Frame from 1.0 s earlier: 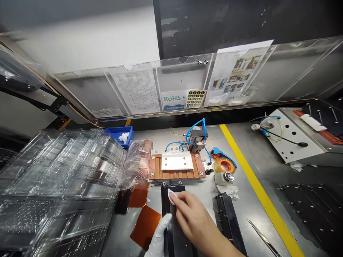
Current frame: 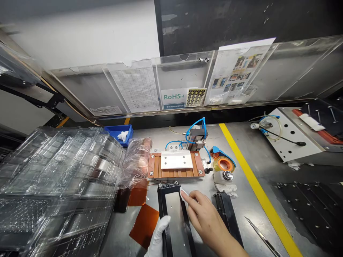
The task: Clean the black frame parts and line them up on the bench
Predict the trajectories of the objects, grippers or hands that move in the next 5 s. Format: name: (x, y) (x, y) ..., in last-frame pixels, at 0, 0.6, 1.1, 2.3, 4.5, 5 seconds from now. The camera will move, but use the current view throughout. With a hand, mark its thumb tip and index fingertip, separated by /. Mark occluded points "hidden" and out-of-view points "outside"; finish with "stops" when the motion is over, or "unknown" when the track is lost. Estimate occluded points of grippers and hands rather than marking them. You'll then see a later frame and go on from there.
black frame part with silver panel: (175, 223) (176, 222) (173, 225) (176, 229) outside (9, 233)
white wiping cloth: (183, 194) (179, 190) (168, 195) (176, 205) hidden hidden
left hand: (167, 219)/(173, 214) (166, 213)/(174, 209) (161, 225)/(163, 212) (166, 201)/(175, 198) outside outside
right hand: (192, 204)/(179, 192) (188, 201)/(176, 188) (176, 206)/(164, 194) (187, 213)/(171, 203) unknown

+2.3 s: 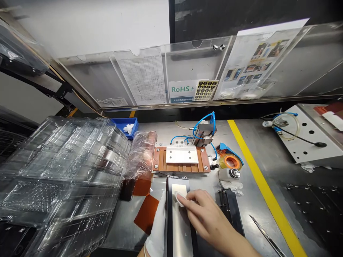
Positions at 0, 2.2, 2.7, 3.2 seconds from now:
black frame part with silver panel: (179, 220) outside (25, 212) (20, 210)
white wiping cloth: (179, 198) hidden hidden (192, 200)
left hand: (171, 193)/(180, 191) outside outside unknown

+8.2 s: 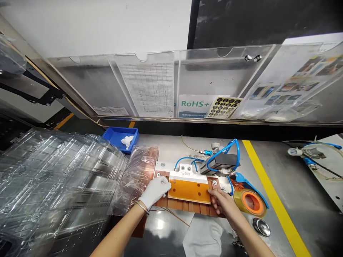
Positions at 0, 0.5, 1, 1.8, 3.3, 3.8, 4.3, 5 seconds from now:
black frame part with silver panel: hidden hidden outside outside outside (191, 213) (192, 194) (194, 194)
left hand: (171, 183)/(166, 189) (169, 184)/(164, 182) unknown
right hand: (207, 190)/(214, 199) (206, 192)/(217, 198) (219, 196)/(220, 199) (231, 202)/(228, 201) outside unknown

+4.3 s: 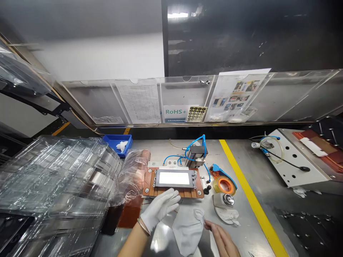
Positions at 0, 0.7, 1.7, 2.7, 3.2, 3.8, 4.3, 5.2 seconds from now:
black frame part with silver panel: (175, 178) (177, 178) (170, 226) (175, 231) (175, 233) (170, 254) outside outside
left hand: (173, 194)/(175, 189) (178, 192)/(174, 174) (141, 210)/(146, 207) (158, 237)/(166, 232) (162, 242)/(171, 236) (161, 253)/(166, 253) (163, 252)/(173, 250) unknown

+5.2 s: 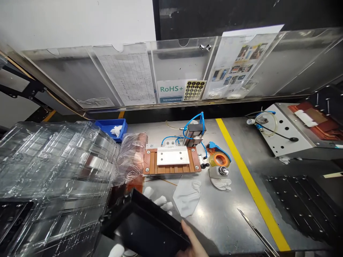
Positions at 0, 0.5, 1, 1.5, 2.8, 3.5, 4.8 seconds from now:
black frame part with silver panel: (147, 227) (166, 215) (168, 216) (168, 218) (173, 220) (175, 221) (166, 219)
white wiping cloth: (187, 196) (187, 197) (222, 191) (232, 183) (170, 201) (172, 204) (199, 205)
right hand: (184, 220)/(160, 239) (198, 193)/(199, 197) (226, 187)/(223, 191) (227, 182)/(227, 177) (178, 207)/(164, 194) (184, 209)/(170, 197) (206, 207)/(199, 196)

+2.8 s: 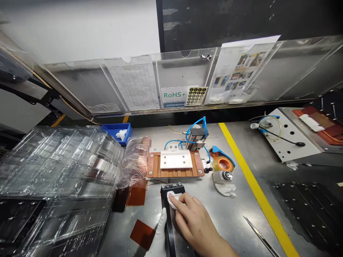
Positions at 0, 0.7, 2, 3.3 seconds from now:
black frame part with silver panel: (176, 225) (178, 225) (169, 223) (168, 236)
white wiping cloth: (173, 198) (178, 201) (205, 204) (183, 209)
left hand: (171, 210)/(180, 206) (170, 211)/(179, 206) (162, 214)/(165, 200) (164, 233)/(170, 210)
right hand: (181, 210)/(168, 197) (187, 212)/(173, 199) (209, 211)/(202, 200) (194, 209)/(178, 209)

